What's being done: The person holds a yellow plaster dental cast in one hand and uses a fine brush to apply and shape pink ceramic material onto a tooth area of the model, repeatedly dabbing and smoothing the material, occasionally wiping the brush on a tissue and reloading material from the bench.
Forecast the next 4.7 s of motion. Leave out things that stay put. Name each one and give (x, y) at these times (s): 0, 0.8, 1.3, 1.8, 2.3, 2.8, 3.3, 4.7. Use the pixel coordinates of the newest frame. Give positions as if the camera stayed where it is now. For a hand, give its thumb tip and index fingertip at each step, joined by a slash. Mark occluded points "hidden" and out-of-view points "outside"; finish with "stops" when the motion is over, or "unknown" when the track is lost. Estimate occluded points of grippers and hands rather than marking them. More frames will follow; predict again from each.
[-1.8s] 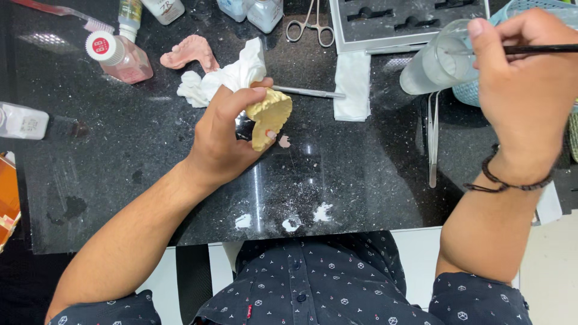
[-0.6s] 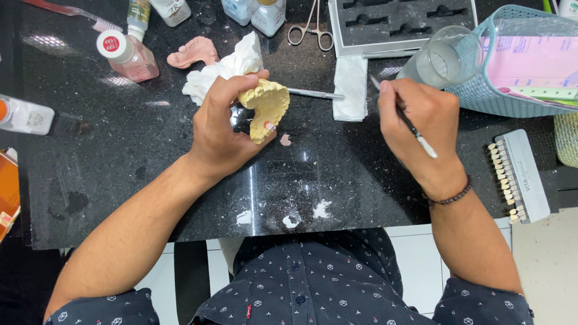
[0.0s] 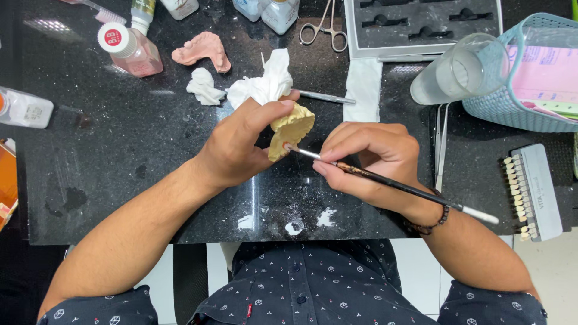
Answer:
yellow plaster dental cast: (290, 130) (287, 131) (285, 131) (273, 126) (287, 132) (290, 144) stops
fine black brush with white end: (391, 183) (387, 196) (385, 198) (378, 172) (381, 186) (378, 201) (377, 203) (369, 212)
large crumpled white tissue: (265, 83) (262, 82) (257, 81) (282, 82) (282, 84) (287, 93) stops
left hand: (297, 138)/(289, 95) (292, 141)/(285, 98) (291, 145)/(284, 100) (273, 157)/(291, 71) (298, 161)/(309, 102) (298, 165)/(314, 113) (297, 163)/(312, 110) (301, 164)/(309, 106)
right hand: (322, 162)/(330, 155) (309, 160)/(322, 160) (306, 162)/(317, 160) (322, 138)/(323, 128) (304, 159)/(317, 159) (301, 173)/(313, 171) stops

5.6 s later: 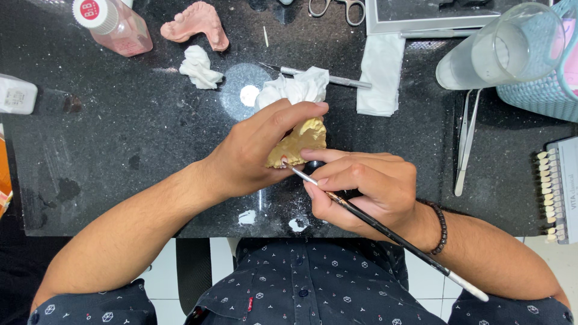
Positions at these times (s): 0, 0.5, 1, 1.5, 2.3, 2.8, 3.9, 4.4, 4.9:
yellow plaster dental cast: (299, 144) (302, 141) (298, 138) (300, 138) (300, 135) (299, 136) (291, 121) (306, 137) (280, 119)
fine black brush with white end: (382, 228) (389, 223) (389, 224) (398, 215) (392, 222) (393, 226) (406, 209) (424, 223) (436, 182)
large crumpled white tissue: (295, 89) (298, 85) (285, 82) (286, 79) (285, 79) (285, 81) (275, 62) (284, 81) (273, 70)
left hand: (308, 166)/(319, 109) (307, 160)/(324, 108) (300, 148)/(303, 102) (301, 146)/(306, 110) (297, 146)/(302, 106) (297, 148)/(301, 107) (307, 136)/(279, 90) (310, 142)/(305, 132) (310, 139)/(260, 80)
right hand: (310, 185)/(326, 184) (312, 176)/(331, 176) (316, 174)/(333, 173) (320, 170)/(333, 170) (317, 172)/(334, 172) (318, 174)/(335, 174) (329, 165)/(344, 162) (336, 175)/(352, 177) (394, 138)/(387, 128)

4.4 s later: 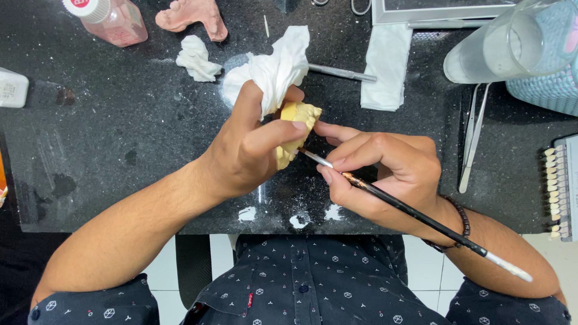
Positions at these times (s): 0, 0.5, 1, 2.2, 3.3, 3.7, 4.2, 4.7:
yellow plaster dental cast: (296, 126) (271, 108) (268, 86) (271, 128) (278, 161) stops
fine black brush with white end: (411, 211) (422, 171) (457, 170) (386, 208) (395, 225) (398, 224) (397, 224) (404, 222)
large crumpled white tissue: (274, 70) (263, 59) (277, 50) (226, 88) (227, 128) stops
left hand: (302, 132)/(294, 121) (302, 129)/(249, 68) (284, 135)/(253, 47) (306, 167)/(286, 128) (294, 209)/(288, 144) (297, 216)/(301, 164) (296, 210)/(288, 141) (298, 208)/(291, 146)
right hand: (327, 165)/(342, 167) (383, 127)/(376, 117) (426, 115)/(404, 115) (321, 171)/(336, 157) (319, 184)/(340, 171) (321, 184)/(345, 169) (319, 181)/(343, 165) (324, 180)/(349, 165)

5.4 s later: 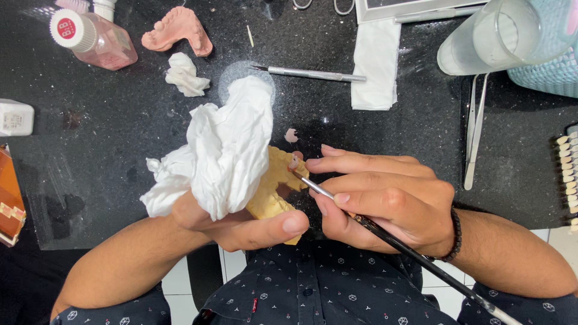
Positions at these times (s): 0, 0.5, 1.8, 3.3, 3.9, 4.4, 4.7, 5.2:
yellow plaster dental cast: (275, 181) (252, 117) (223, 97) (302, 137) (300, 136) (304, 136) (310, 145) (311, 145)
fine black brush with white end: (402, 247) outside (471, 142) (415, 200) (408, 210) (412, 210) (433, 190) (433, 193)
large crumpled white tissue: (220, 150) (196, 79) (155, 62) (274, 78) (272, 77) (274, 77) (282, 83) (284, 84)
left hand: (285, 217)/(279, 158) (273, 139)/(223, 111) (259, 119)/(181, 86) (282, 146)/(298, 117) (281, 143)/(295, 115) (282, 142)/(299, 116) (281, 138)/(309, 121) (283, 138)/(309, 124)
right hand: (318, 198)/(341, 187) outside (426, 98)/(437, 121) (317, 153)/(330, 157) (313, 158)/(326, 160) (317, 154)/(331, 158) (323, 150)/(337, 150) (324, 146)/(337, 152)

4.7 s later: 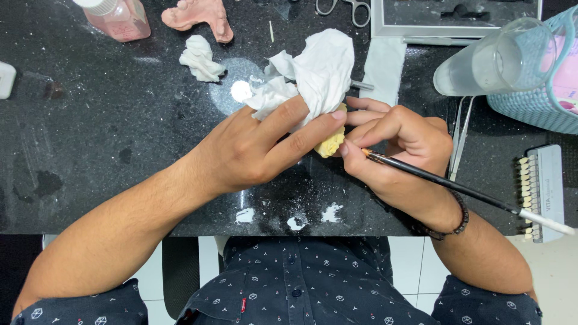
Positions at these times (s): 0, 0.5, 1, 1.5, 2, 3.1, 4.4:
fine black brush with white end: (447, 184) (446, 188) (446, 191) (449, 191) (445, 199) (442, 207) (442, 209)
left hand: (299, 130)/(336, 114) (301, 130)/(336, 116) (300, 131)/(338, 117) (297, 131)/(336, 119) (301, 136)/(329, 117) (306, 141)/(333, 118) (303, 141)/(333, 118)
right hand: (342, 143)/(358, 144) (342, 141)/(357, 146) (342, 142)/(357, 147) (341, 145)/(357, 146) (339, 147)/(362, 150) (336, 154)/(358, 157) (337, 155)/(358, 157)

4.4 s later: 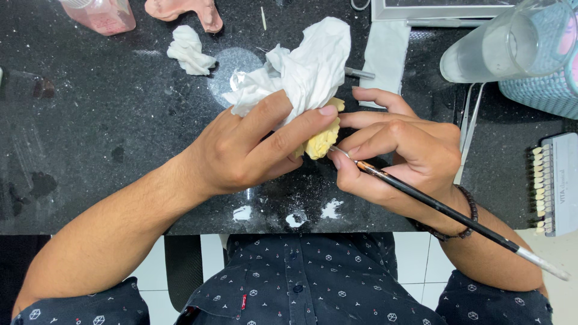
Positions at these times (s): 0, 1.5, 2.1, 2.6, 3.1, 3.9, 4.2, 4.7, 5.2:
fine black brush with white end: (444, 209) (438, 212) (439, 211) (440, 211) (445, 212) (448, 215) (449, 215) (444, 215) (433, 215)
left hand: (298, 137)/(326, 113) (298, 135)/(319, 114) (299, 136)/(325, 112) (298, 136)/(323, 112) (301, 135)/(327, 115) (305, 140)/(328, 118) (309, 142)/(329, 120) (296, 138)/(322, 110) (289, 140)/(318, 102)

